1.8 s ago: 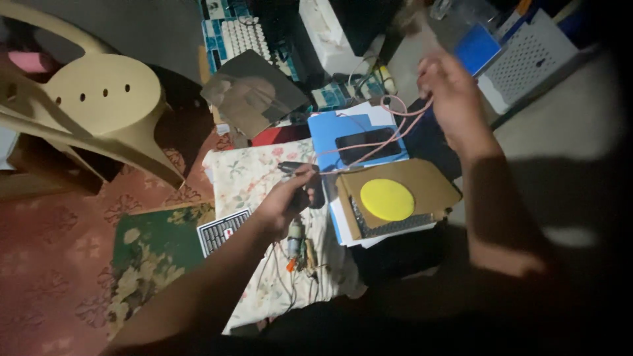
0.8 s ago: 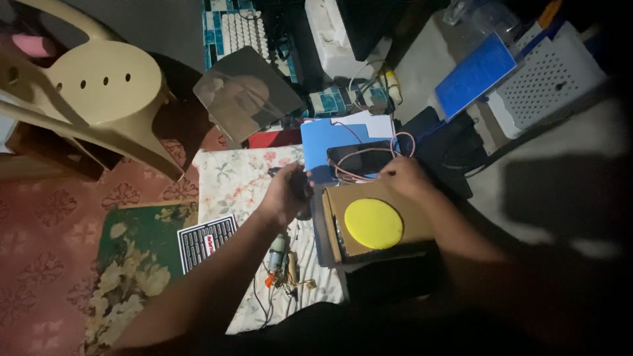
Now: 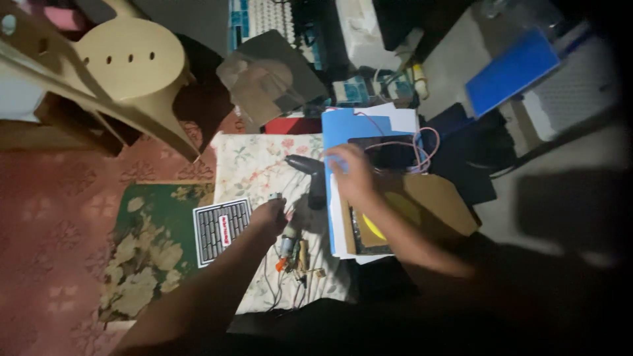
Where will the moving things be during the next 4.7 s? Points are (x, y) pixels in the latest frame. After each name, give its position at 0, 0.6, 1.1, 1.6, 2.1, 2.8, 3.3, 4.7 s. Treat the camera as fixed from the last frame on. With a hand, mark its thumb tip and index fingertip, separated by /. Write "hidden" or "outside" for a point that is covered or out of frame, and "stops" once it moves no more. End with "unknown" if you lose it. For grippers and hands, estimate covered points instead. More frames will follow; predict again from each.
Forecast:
black glue gun: (313, 172) (313, 172) (311, 153) (288, 143) (288, 144) (285, 142) (261, 134) (261, 134)
small black charger plug: (275, 200) (217, 180) (204, 163) (260, 145) (267, 145) (273, 127) (253, 127) (253, 127)
small motor with orange piece and wires: (288, 245) (288, 245) (288, 245) (288, 245) (288, 245) (268, 221) (278, 210) (286, 172)
black power adapter with cord: hidden (254, 199) (254, 199) (254, 199) (254, 199) (254, 199) (251, 183) (237, 179)
left hand: (287, 215)/(283, 201) (242, 184)/(248, 191) (233, 175)/(238, 184) (282, 175)/(273, 173) (277, 169)/(278, 162) (274, 143)/(272, 141) (264, 194)/(254, 166) (254, 196)/(239, 179)
right hand: (329, 163)/(327, 154) (288, 188)/(299, 184) (304, 179)/(295, 185) (281, 188)/(276, 194) (278, 186)/(274, 195) (279, 193)/(276, 199) (271, 216)/(286, 211) (313, 183)/(306, 193)

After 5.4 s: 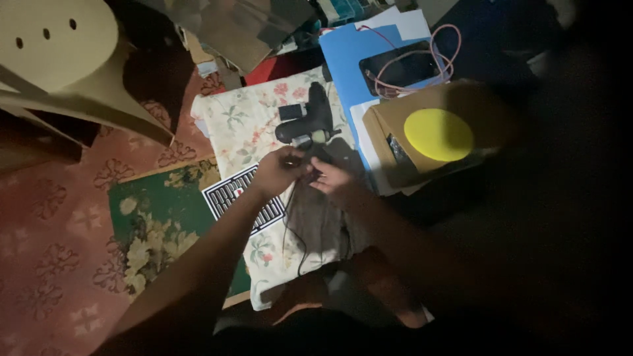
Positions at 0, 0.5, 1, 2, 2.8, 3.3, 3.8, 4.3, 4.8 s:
black power adapter with cord: (300, 162) (332, 163) (322, 147) (322, 147) (322, 146) (314, 153) (289, 140) (324, 87) outside
square metal drain grate with red label: (242, 199) (254, 198) (234, 170) (193, 143) (218, 159) (242, 207) (251, 201) (245, 209) (245, 209)
left hand: (306, 167)/(302, 155) (233, 200)/(213, 202) (210, 179)/(204, 174) (181, 164)/(188, 158) (204, 176)/(208, 171) (223, 218)/(222, 213) (234, 197)/(221, 204) (285, 115)/(291, 121) outside
right hand: (316, 169)/(311, 164) (328, 176)/(334, 167) (339, 163)/(335, 176) (326, 167)/(325, 152) (336, 145)/(337, 142) (330, 150)/(326, 133) (304, 153)/(307, 138) (335, 94)/(330, 94) outside

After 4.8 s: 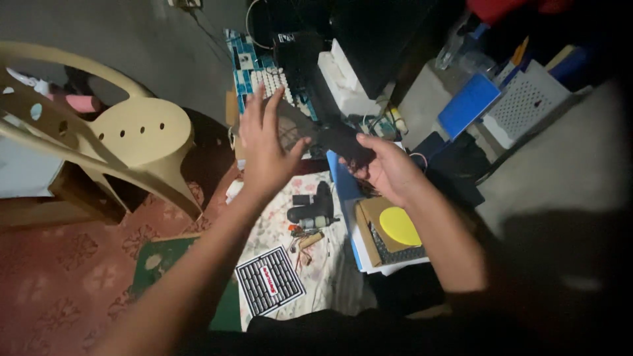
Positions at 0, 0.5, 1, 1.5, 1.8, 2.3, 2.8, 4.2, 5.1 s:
black power adapter with cord: (346, 143) (340, 125) (333, 120) (333, 126) (327, 143) (307, 154) (327, 133) (333, 143) (324, 153)
left hand: (302, 135)/(282, 97) (327, 157)/(329, 147) (323, 160)/(320, 154) (318, 166)/(312, 155) (328, 170)/(321, 175) (292, 116)/(287, 136) (319, 135)/(311, 143) (323, 163)/(326, 154) (286, 150)/(298, 156)
right hand: (363, 134)/(347, 142) (358, 118)/(349, 120) (350, 128)/(330, 138) (340, 128)/(313, 142) (342, 125)/(314, 139) (314, 152)/(313, 163) (338, 137)/(337, 149) (337, 146)/(333, 156) (322, 163)/(321, 160)

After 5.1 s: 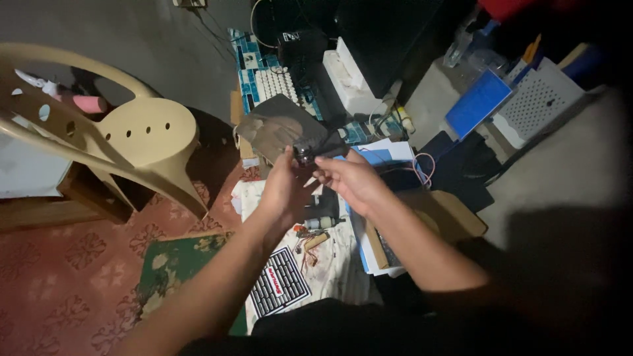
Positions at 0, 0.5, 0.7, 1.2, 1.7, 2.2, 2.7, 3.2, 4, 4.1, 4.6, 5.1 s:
black power adapter with cord: (321, 148) (298, 185) (304, 217) (318, 244) (316, 243) (319, 237) stops
square metal drain grate with red label: (275, 281) (275, 281) (275, 281) (275, 281) (275, 281) (275, 281) (268, 276) (297, 286) (337, 277) (338, 279) (324, 281) (295, 281)
left hand: (285, 147)/(298, 153) (277, 187)/(287, 183) (283, 223)/(287, 221) (307, 265)/(306, 261) (297, 264)/(292, 258) (293, 250)/(285, 250) (264, 288)/(243, 259) (264, 268)/(272, 262) (296, 297)/(282, 269) (293, 298)/(279, 272) (280, 301)/(265, 267) (137, 287)/(76, 250)
right hand: (321, 159)/(321, 157) (344, 189)/(344, 181) (340, 213)/(337, 207) (314, 270)/(310, 266) (315, 271)/(311, 271) (320, 283)/(314, 280) (322, 304)/(322, 304) (324, 328)/(321, 313) (320, 321)/(332, 297) (316, 310)/(329, 288) (305, 291)/(326, 270) (203, 267)/(224, 214)

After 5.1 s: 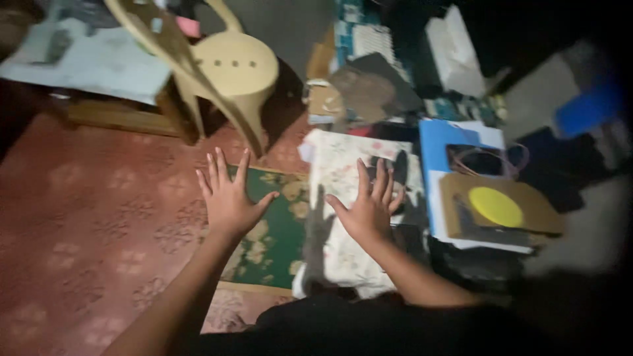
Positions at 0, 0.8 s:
left hand: (276, 196)/(246, 149) (50, 170)/outside
right hand: (326, 201)/(361, 162) (112, 159)/(119, 106)

